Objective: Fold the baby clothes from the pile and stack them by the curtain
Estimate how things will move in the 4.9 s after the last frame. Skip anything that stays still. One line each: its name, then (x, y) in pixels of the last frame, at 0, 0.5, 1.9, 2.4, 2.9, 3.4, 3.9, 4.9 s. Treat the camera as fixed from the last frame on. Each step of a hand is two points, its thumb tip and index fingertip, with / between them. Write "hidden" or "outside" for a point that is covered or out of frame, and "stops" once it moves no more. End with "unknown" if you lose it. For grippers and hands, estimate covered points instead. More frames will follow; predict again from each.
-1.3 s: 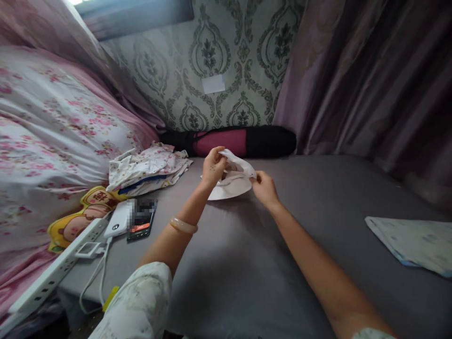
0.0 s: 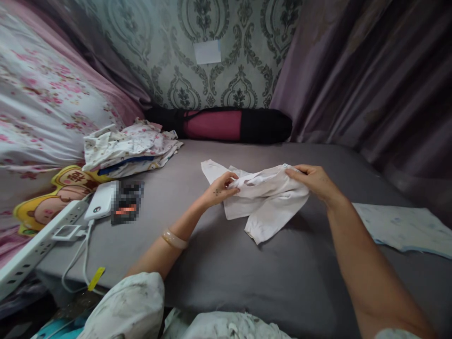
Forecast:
white long-sleeved baby shirt: (261, 197) (270, 192) (272, 153) (264, 168) (267, 164) (265, 204) (246, 223) (245, 203)
left hand: (239, 191)/(239, 181) (232, 164)/(234, 164) (231, 108)/(228, 115) (232, 121)/(228, 128) (219, 108)/(224, 111) (207, 112)/(211, 111) (226, 169)/(224, 171) (224, 160)/(224, 156)
right hand: (286, 170)/(284, 171) (296, 162)/(291, 162) (331, 115)/(317, 120) (312, 125)/(308, 131) (338, 112)/(329, 115) (368, 130)/(349, 133) (270, 177)/(271, 179) (266, 165)/(269, 165)

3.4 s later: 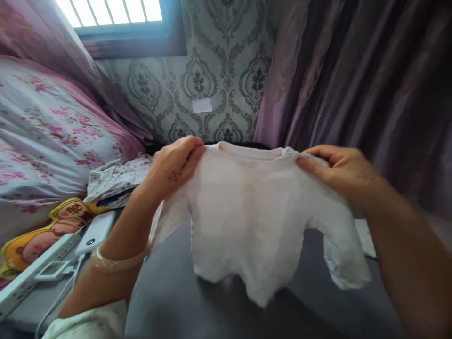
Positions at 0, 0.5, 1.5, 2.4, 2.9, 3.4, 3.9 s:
white long-sleeved baby shirt: (249, 217) (241, 248) (239, 227) (238, 222) stops
left hand: (203, 152)/(205, 150) (219, 194)/(217, 196) (217, 186)/(217, 183) (265, 201)/(260, 192) (265, 201)/(263, 193) (270, 206)/(265, 195) (272, 209)/(265, 195)
right hand: (300, 160)/(296, 162) (258, 199)/(260, 201) (255, 189)/(257, 189) (273, 193)/(272, 199) (307, 210)/(311, 212) (290, 197)/(293, 199) (275, 192)/(274, 192)

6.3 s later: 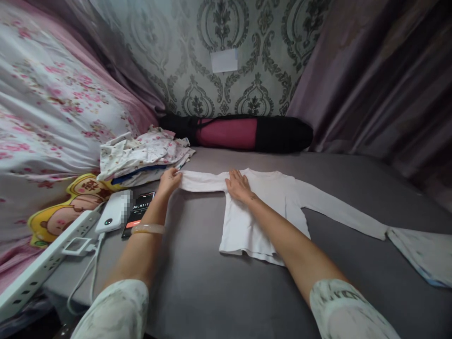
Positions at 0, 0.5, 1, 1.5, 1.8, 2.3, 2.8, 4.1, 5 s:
white long-sleeved baby shirt: (263, 212) (262, 213) (263, 217) (263, 216) (261, 215) (262, 216) (269, 219) (270, 223) (264, 219)
right hand: (227, 180)/(229, 173) (233, 175)/(227, 173) (235, 174)/(231, 170) (224, 176)/(228, 174) (232, 189)/(230, 182) (323, 230)/(315, 228) (314, 272)/(305, 255) (337, 275)/(325, 280) (314, 208)/(302, 207)

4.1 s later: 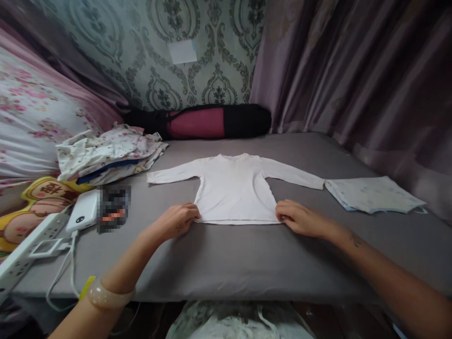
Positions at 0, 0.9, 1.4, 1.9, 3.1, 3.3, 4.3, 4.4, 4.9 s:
left hand: (189, 218)/(199, 223) (282, 219)/(280, 221) (282, 218)/(281, 221) (277, 212)/(274, 216) (259, 213)/(239, 189) (253, 223)/(245, 199) (224, 233)/(229, 218) (213, 218)/(218, 214) (197, 177)/(195, 182)
right hand: (288, 217)/(280, 223) (274, 175)/(266, 177) (271, 173)/(270, 176) (263, 171)/(263, 171) (249, 201)/(247, 186) (261, 220)/(251, 208) (240, 216)/(233, 202) (243, 229)/(233, 213) (191, 221)/(192, 216)

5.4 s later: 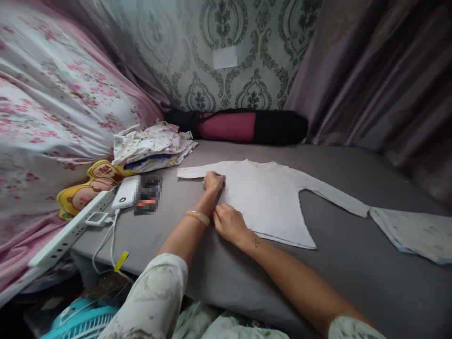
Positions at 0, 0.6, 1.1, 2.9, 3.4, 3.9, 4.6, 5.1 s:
left hand: (223, 177)/(221, 178) (228, 176)/(227, 175) (247, 193)/(241, 182) (296, 182)/(295, 175) (300, 190)/(294, 172) unknown
right hand: (215, 212)/(216, 216) (236, 197)/(231, 199) (272, 196)/(276, 186) (369, 169)/(367, 170) unknown

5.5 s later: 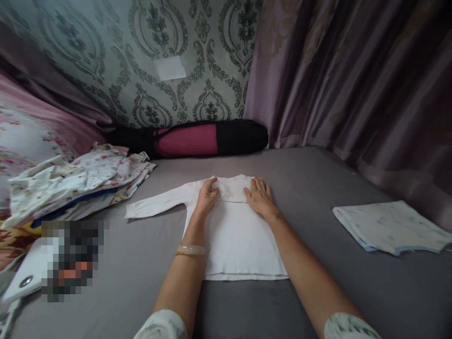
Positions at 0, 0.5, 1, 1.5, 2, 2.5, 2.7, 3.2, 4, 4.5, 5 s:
white long-sleeved baby shirt: (235, 226) (236, 226) (235, 222) (232, 223) (226, 224) stops
left hand: (215, 189)/(218, 178) (211, 190)/(216, 185) (210, 192)/(215, 186) (207, 196)/(213, 191) (190, 198)/(194, 195) (165, 197)/(169, 198) (164, 198)/(167, 199) (169, 199)/(171, 199) (156, 200)/(159, 200) (139, 208)/(126, 213) (136, 194)/(132, 193)
right hand: (246, 189)/(253, 179) (246, 189)/(254, 180) (246, 189)/(254, 180) (245, 189)/(252, 180) (219, 194)/(229, 184) unknown

